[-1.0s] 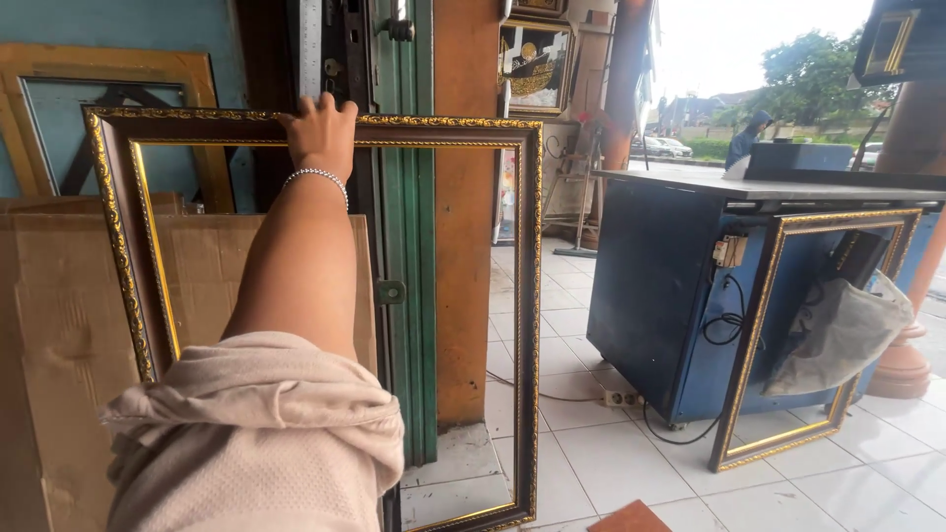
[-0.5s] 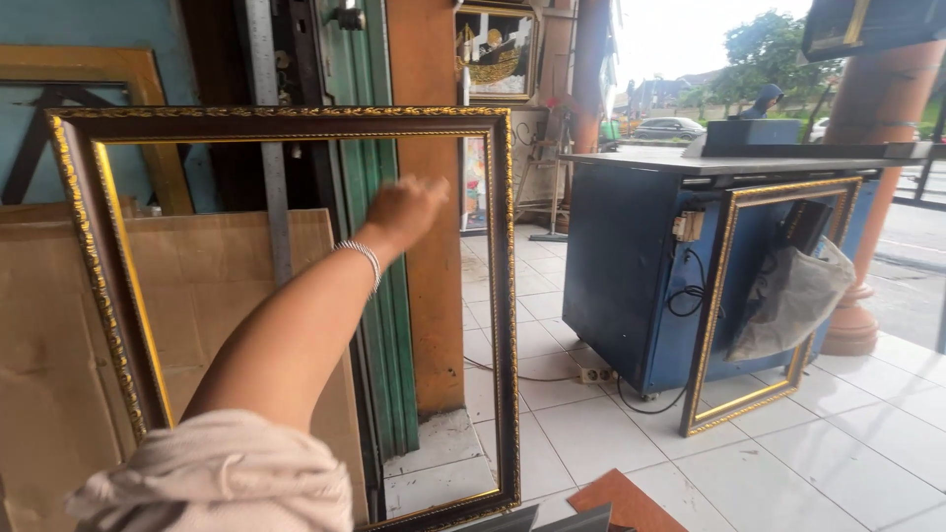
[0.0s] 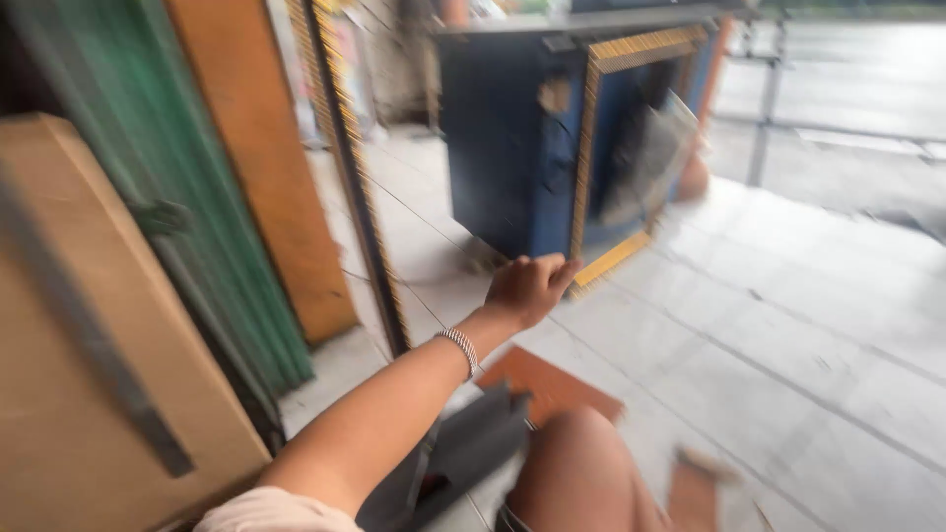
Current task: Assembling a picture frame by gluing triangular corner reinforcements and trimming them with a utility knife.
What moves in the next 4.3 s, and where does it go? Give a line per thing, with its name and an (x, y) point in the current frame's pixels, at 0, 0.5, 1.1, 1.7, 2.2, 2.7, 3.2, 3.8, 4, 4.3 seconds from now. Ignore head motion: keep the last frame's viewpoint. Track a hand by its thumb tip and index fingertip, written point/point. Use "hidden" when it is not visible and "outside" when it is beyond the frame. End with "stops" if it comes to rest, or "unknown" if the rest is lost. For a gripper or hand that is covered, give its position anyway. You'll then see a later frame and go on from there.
left hand: (581, 266)/(552, 290) (786, 495)/(756, 504) outside outside unknown

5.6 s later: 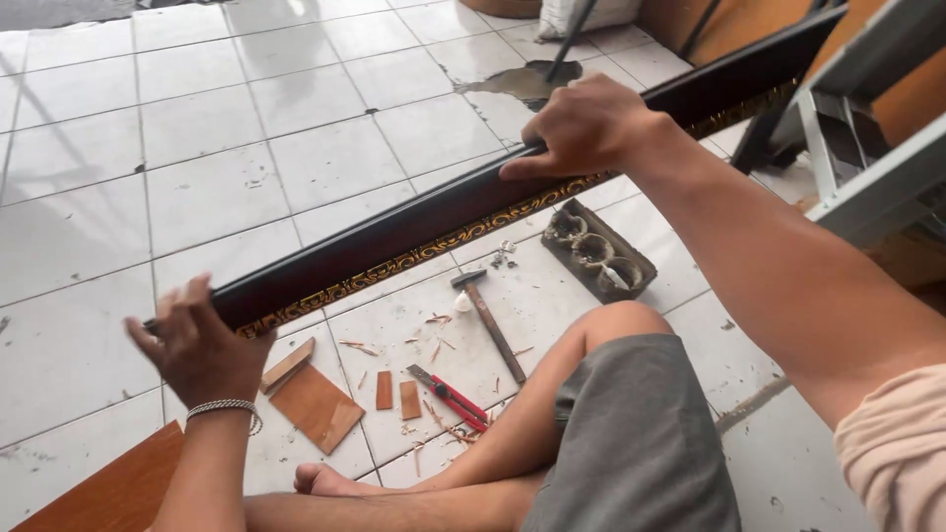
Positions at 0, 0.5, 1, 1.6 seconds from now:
dark moulding strip with gold trim: (480, 199) (272, 203) (129, 271) (166, 205)
left hand: (281, 323)/(212, 278) (327, 309)/(288, 317) (299, 303)/(288, 338) (324, 376)/(288, 354)
right hand: (509, 178)/(562, 155) (370, 205)/(371, 194) (320, 337)/(321, 350) (347, 299)/(366, 264)

